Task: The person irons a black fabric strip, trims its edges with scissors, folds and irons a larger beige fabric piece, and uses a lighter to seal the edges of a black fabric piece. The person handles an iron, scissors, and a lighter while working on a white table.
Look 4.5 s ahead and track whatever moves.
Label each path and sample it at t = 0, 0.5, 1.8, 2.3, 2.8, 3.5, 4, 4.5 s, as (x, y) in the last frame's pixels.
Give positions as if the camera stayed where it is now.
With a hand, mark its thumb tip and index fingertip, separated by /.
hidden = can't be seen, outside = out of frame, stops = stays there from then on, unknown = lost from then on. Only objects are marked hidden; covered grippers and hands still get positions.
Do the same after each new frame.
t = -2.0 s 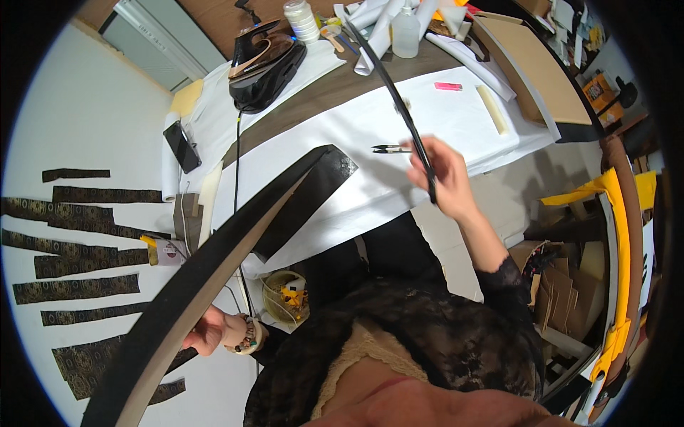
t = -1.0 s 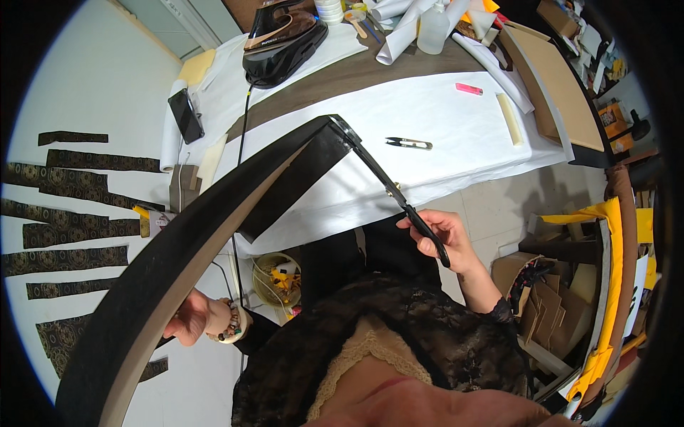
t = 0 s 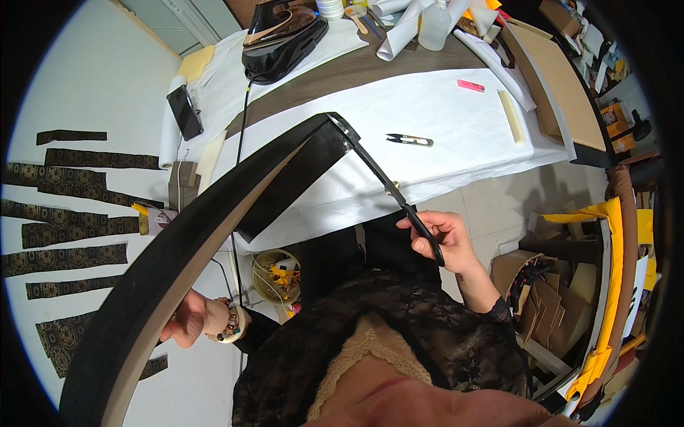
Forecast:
large black tailor's scissors: (392, 189) (390, 192) (385, 196) (394, 190) (382, 190) (393, 176) (439, 160) (450, 174)
beige panel with black fabric border: (198, 246) (197, 245) (201, 247) (196, 251) (202, 249) (197, 251) (212, 150) (335, 164)
small black fabric scrap: hidden hidden hidden (343, 124) (327, 122) (352, 107) (418, 92) (426, 109)
left hand: (160, 334)/(138, 315) (159, 337)/(137, 319) (158, 340)/(138, 326) (155, 332)/(138, 319) (157, 332)/(138, 318) (157, 334)/(138, 315) (214, 222)/(208, 209) (311, 184)/(314, 175)
right hand: (410, 246)/(402, 226) (406, 247)/(396, 228) (402, 248)/(394, 231) (412, 244)/(402, 223) (399, 245)/(392, 224) (401, 234)/(398, 213) (434, 213)/(434, 193) (443, 225)/(450, 204)

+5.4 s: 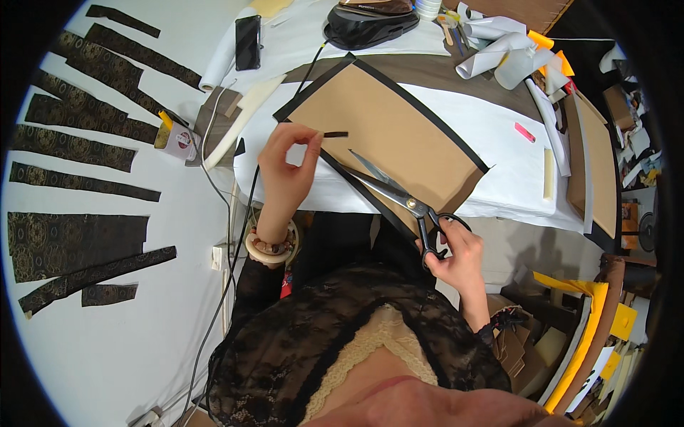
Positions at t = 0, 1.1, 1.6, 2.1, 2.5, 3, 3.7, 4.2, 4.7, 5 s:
large black tailor's scissors: (413, 204) (410, 208) (408, 213) (407, 217) (409, 217) (412, 210) (485, 192) (518, 199) (524, 207) (494, 194)
beige panel with black fabric border: (385, 141) (385, 141) (385, 141) (385, 141) (385, 141) (385, 141) (385, 141) (400, 149) (353, 100) (253, 144)
small black fabric scrap: (336, 135) (338, 150) (343, 169) (344, 178) (340, 171) (307, 139) (238, 143) hidden hidden hidden
left hand: (319, 137)/(316, 134) (322, 150)/(328, 147) (331, 165)/(334, 161) (330, 176)/(331, 172) (331, 166)/(332, 164) (288, 144)/(292, 139) (239, 153)/(236, 149) (384, 187)/(404, 192) (380, 202)/(382, 186) (338, 192)/(334, 173)
right hand: (427, 243)/(440, 223) (428, 249)/(442, 223) (427, 252)/(441, 225) (427, 252)/(440, 227) (426, 255)/(435, 232) (425, 249)/(439, 225) (469, 234)/(487, 218) (495, 231)/(500, 221) (502, 242)/(508, 229) (482, 241)/(485, 222)

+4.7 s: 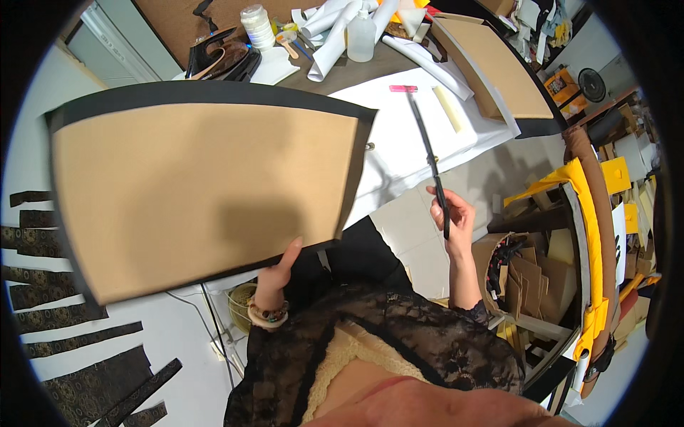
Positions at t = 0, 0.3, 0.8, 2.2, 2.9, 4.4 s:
large black tailor's scissors: (433, 161) (389, 173) (369, 164) (349, 162) (347, 163) (342, 168)
beige panel with black fabric border: (208, 187) (160, 266) (163, 286) (176, 291) (171, 294) (167, 297)
left hand: (297, 242)/(290, 228) (255, 256)/(242, 244) (248, 270)/(236, 262) (240, 274)/(229, 265) (241, 275)/(230, 268) (249, 276)/(236, 267)
right hand: (429, 207)/(430, 191) (402, 222)/(397, 203) (388, 219)/(383, 196) (373, 212)/(366, 195) (370, 214)/(364, 200) (360, 221)/(355, 205)

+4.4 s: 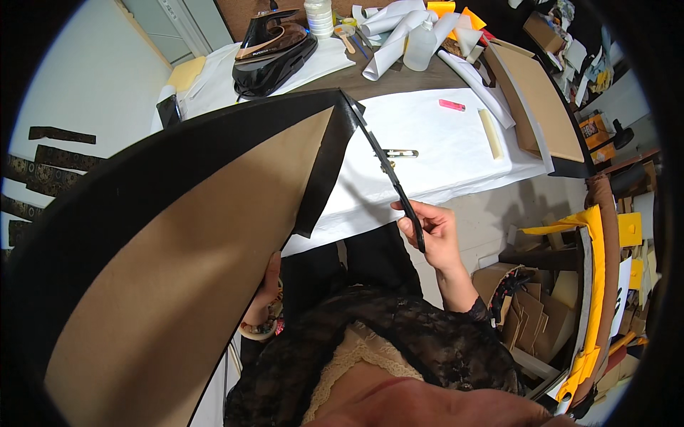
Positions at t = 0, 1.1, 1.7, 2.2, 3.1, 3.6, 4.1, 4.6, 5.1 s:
large black tailor's scissors: (389, 169) (386, 168) (409, 158) (388, 168) (382, 171) (381, 171) (380, 173) (395, 165) (458, 171)
beige panel with black fabric border: (187, 262) (191, 260) (175, 259) (195, 262) (200, 263) (198, 265) (195, 265) (186, 260) (307, 171)
small black fabric scrap: hidden hidden hidden hidden hidden hidden hidden (376, 99) (452, 100)
left hand: (273, 256)/(261, 245) (275, 258)/(263, 245) (272, 256)/(260, 247) (274, 260)/(264, 248) (276, 258)/(269, 251) (278, 259)/(269, 249) (284, 261)/(274, 246) (283, 261)/(273, 246) (346, 243)/(339, 221)
right hand: (397, 223)/(394, 207) (395, 223)/(391, 208) (411, 211)/(406, 196) (393, 218)/(392, 201) (387, 224)/(386, 205) (385, 224)/(384, 207) (382, 224)/(382, 207) (392, 217)/(394, 200) (443, 217)/(452, 200)

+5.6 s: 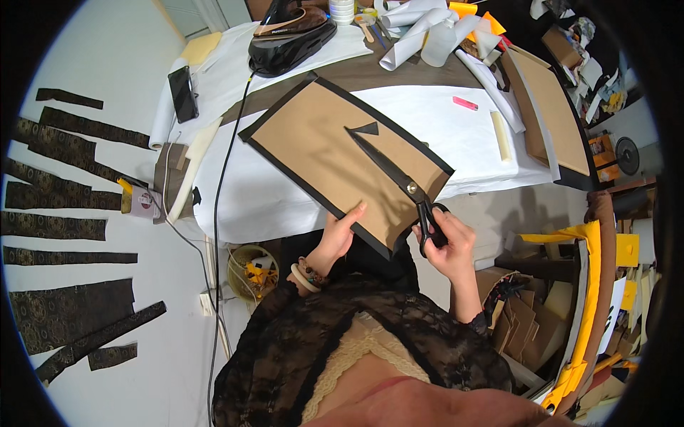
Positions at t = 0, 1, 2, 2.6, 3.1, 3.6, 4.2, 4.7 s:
large black tailor's scissors: (413, 190) (371, 200) (465, 142) (474, 137) stops
beige panel with black fabric border: (344, 162) (350, 158) (350, 158) (346, 157) (318, 163) (351, 187) (319, 167) (309, 174)
small black fabric scrap: (368, 129) (197, 193) hidden hidden hidden hidden hidden hidden
left hand: (362, 204)/(362, 191) (192, 194)/(190, 195) (242, 216)/(246, 218) (357, 230)/(357, 207) (350, 221)/(349, 194) (379, 247)/(388, 232) (440, 166)/(462, 155) (418, 164)/(453, 154)
right hand: (422, 229)/(431, 210) (404, 233)/(401, 210) (475, 169)/(479, 156) (477, 184)/(471, 164) (455, 197)/(466, 176) (459, 200)/(476, 180) (425, 173)/(438, 155) (413, 176)/(429, 154)

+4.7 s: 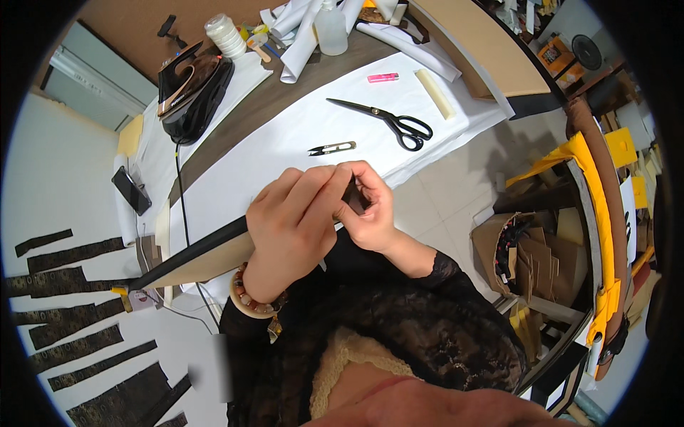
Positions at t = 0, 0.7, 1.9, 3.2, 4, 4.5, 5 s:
beige panel with black fabric border: (230, 246) (237, 195) (241, 193) (269, 197) (245, 224) (221, 208) (239, 214)
black and copper cordless iron: (188, 79) (188, 79) (188, 79) (188, 79) (186, 76) (161, 54) (345, 94)
left hand: (313, 198)/(341, 172) (325, 163)/(355, 140) (339, 163)/(342, 150) (337, 137)/(289, 130) (288, 139)/(266, 158) (215, 120)/(208, 151) (269, 108)/(247, 139)
right hand: (326, 202)/(332, 173) (333, 174)/(346, 139) (392, 143)/(378, 124) (374, 123)/(331, 139) (203, 51)/(184, 45) (170, 32)/(165, 18) (375, 48)/(369, 60)

